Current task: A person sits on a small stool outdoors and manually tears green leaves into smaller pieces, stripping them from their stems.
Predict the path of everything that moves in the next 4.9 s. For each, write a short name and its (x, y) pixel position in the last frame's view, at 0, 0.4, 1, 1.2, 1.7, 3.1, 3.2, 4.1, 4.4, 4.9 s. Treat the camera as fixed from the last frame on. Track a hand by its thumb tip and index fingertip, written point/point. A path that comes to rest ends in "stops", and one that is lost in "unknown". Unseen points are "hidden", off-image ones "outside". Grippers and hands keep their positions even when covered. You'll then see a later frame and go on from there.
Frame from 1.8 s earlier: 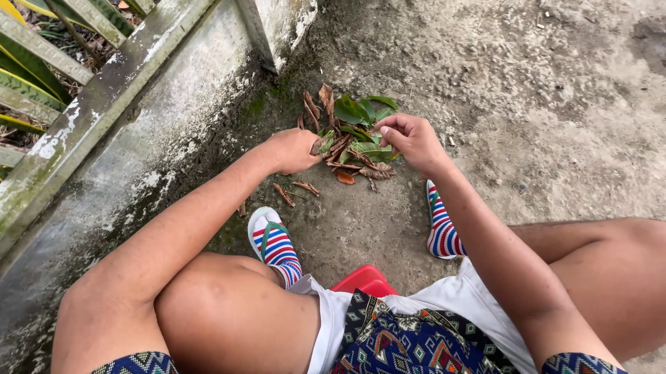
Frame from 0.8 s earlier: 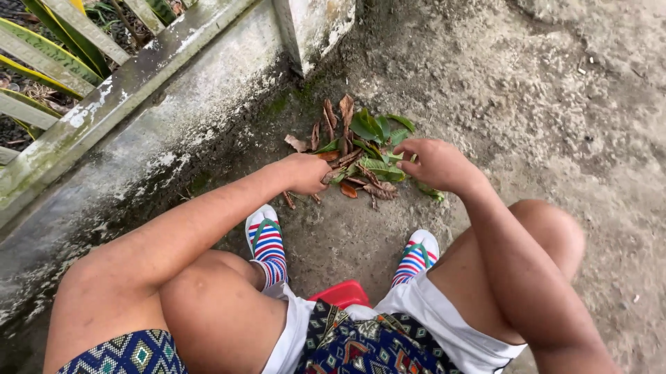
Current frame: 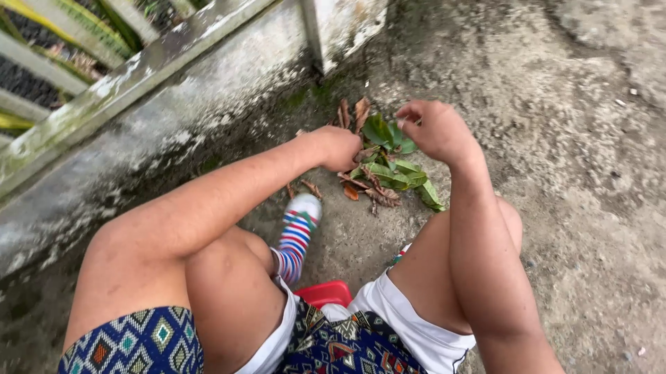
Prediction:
bunch of green and brown leaves: (364, 154) (443, 159) (486, 232) (494, 253) (515, 308) outside outside (486, 365) (498, 364) (482, 348)
left hand: (356, 168)/(345, 162) (426, 162)/(419, 161) (469, 221)/(464, 228) (480, 247)/(472, 251) (516, 314)/(523, 303) outside outside (502, 372)/outside outside/(546, 362) (502, 339)/(517, 335)
right hand: (402, 127)/(395, 119) (460, 166)/(463, 139) (502, 233)/(515, 226) (511, 267)/(527, 261) (540, 363)/(558, 358) outside outside outside outside outside

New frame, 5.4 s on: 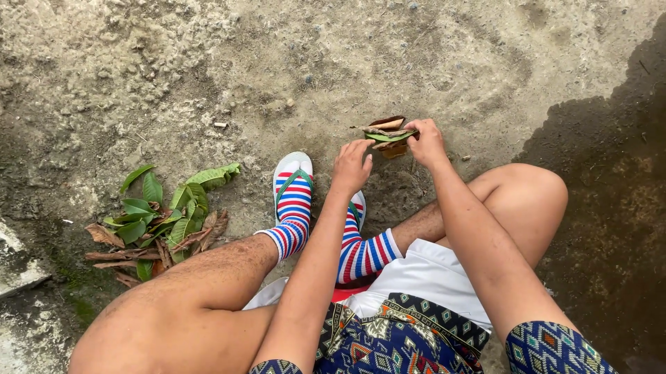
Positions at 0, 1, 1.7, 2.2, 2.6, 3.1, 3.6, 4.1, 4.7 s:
left hand: (370, 157)/(374, 142) (376, 158)/(377, 141) (317, 183)/(324, 184) (214, 246)/(201, 230) (198, 230)/(195, 216) (165, 260)/(162, 249) outside/(119, 364) (122, 364)/(117, 355) (151, 334)/(146, 327)
right hand: (411, 138)/(405, 128) (399, 145)/(402, 126) (357, 158)/(355, 141) (285, 202)/(272, 186) (249, 205)/(238, 196) (177, 214)/(167, 212) (125, 294)/(113, 297) (137, 272)/(130, 276) (209, 226)/(205, 224)

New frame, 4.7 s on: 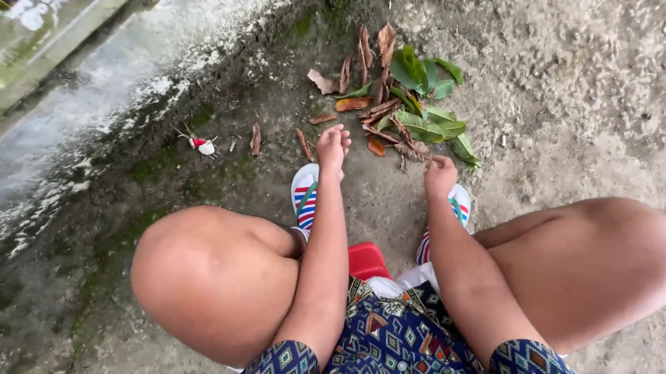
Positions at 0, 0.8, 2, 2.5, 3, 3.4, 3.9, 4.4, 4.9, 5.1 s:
curled dry brown leaf: (408, 151) (403, 133) (419, 136) (403, 137) (396, 134) (395, 139) (406, 148) (410, 142) (337, 146) (336, 147)
left hand: (338, 133)/(342, 126) (351, 135)/(355, 130) (387, 140)/(388, 123) (388, 136)/(388, 117) (383, 127)/(378, 125) (389, 135)/(386, 125) (408, 148)/(404, 129) (408, 155)/(416, 154) (344, 151)/(350, 153) (343, 154)/(350, 155)
right hand: (434, 163)/(433, 158) (399, 151)/(397, 144) (431, 140)/(428, 132) (424, 142)/(417, 136) (418, 141)/(413, 141) (423, 138)/(423, 134) (407, 139)/(409, 134) (413, 134)/(413, 129) (404, 161)/(403, 157) (388, 173)/(388, 168)

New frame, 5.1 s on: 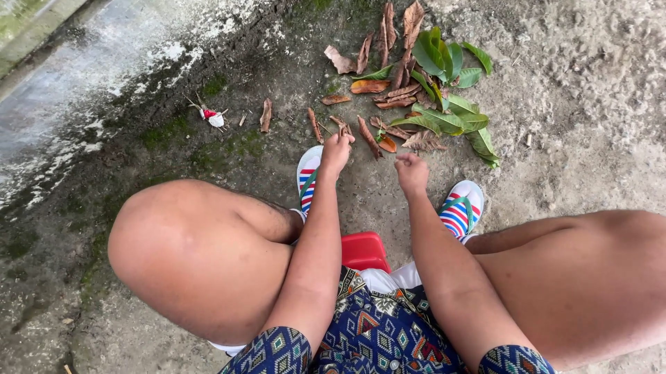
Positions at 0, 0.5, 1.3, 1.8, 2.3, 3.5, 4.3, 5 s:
curled dry brown leaf: (341, 131) (341, 120) (338, 118) (340, 135) (331, 142) (358, 133) (352, 129) (320, 122)
long rolled dry brown leaf: (368, 136) (368, 136) (375, 129) (369, 146) (362, 155) (372, 142) (371, 139) (359, 126)
left hand: (346, 138)/(354, 140) (347, 124)/(356, 124) (347, 120)/(352, 119) (365, 132)/(357, 133) (347, 144)/(346, 139) (369, 140)/(366, 137) (363, 132)/(361, 130) (336, 122)/(336, 118)
right hand: (394, 163)/(394, 158) (380, 136)/(386, 135) (380, 147)/(385, 138) (381, 157)/(385, 153) (381, 165)/(382, 160) (383, 143)/(385, 139) (377, 142)/(383, 141) (394, 135)/(395, 131)

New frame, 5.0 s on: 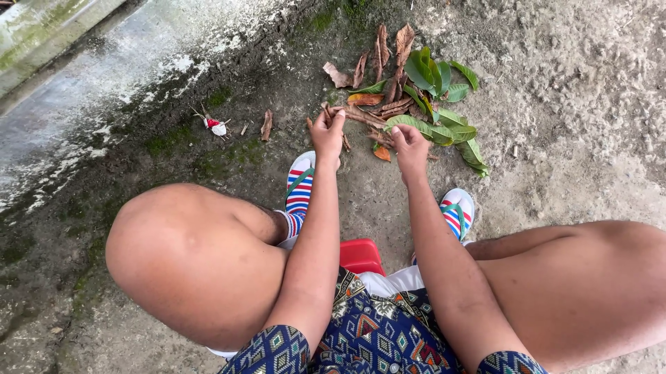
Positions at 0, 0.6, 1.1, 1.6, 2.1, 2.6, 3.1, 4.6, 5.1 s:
long rolled dry brown leaf: (363, 116) (373, 148) (379, 140) (382, 137) (379, 140) (343, 140) (304, 124) (315, 119) (289, 124)
left hand: (341, 114)/(341, 111) (344, 111)/(354, 115) (401, 148)/(396, 134) (393, 148)/(395, 138) (387, 154)/(388, 142) (350, 147)/(356, 146) (293, 138)/(290, 138) (300, 118)/(294, 125) (280, 126)/(280, 131)
right hand: (394, 127)/(395, 125) (393, 146)/(392, 130) (393, 131)/(394, 116) (394, 129)/(395, 116) (390, 129)/(388, 124) (353, 129)/(351, 124) (312, 123)/(312, 118) (335, 133)/(332, 127) (338, 143)/(339, 137)

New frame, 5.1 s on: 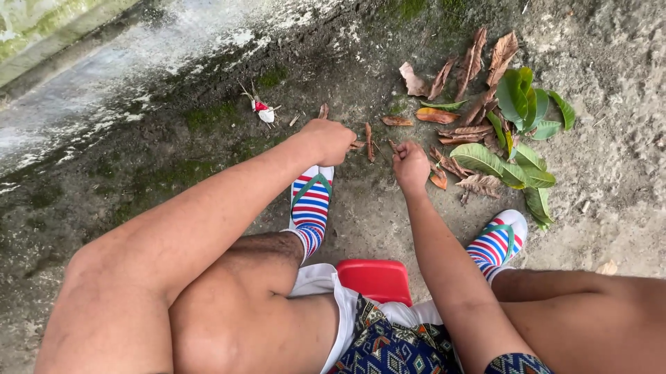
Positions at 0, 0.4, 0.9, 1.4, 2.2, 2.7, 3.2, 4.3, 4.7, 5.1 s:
long rolled dry brown leaf: (357, 144) (361, 137) (407, 135) (401, 131) (419, 147) (419, 156) (418, 155) (410, 139) (408, 135) (401, 127)
thin dry brown leaf: (461, 139) (461, 139) (464, 146) (467, 155) (448, 149) (452, 147) (440, 149) (434, 159) (431, 163) (415, 164)
left hand: (347, 147)/(344, 149) (351, 145)/(346, 142) (396, 143)/(384, 144) (389, 143)/(377, 143) (417, 159)/(396, 164) (426, 185)/(415, 168) (415, 172)/(397, 167) (409, 162)/(388, 158) (406, 155)/(385, 154) (398, 145)/(392, 154)
right hand: (396, 158)/(399, 152) (410, 159)/(414, 155) (440, 153)/(446, 151) (448, 158)/(453, 164) (450, 161)/(455, 156) (448, 162)/(475, 139) (457, 156)/(467, 138) (458, 171)/(466, 165) (447, 186)/(454, 176) (437, 175)/(442, 171)

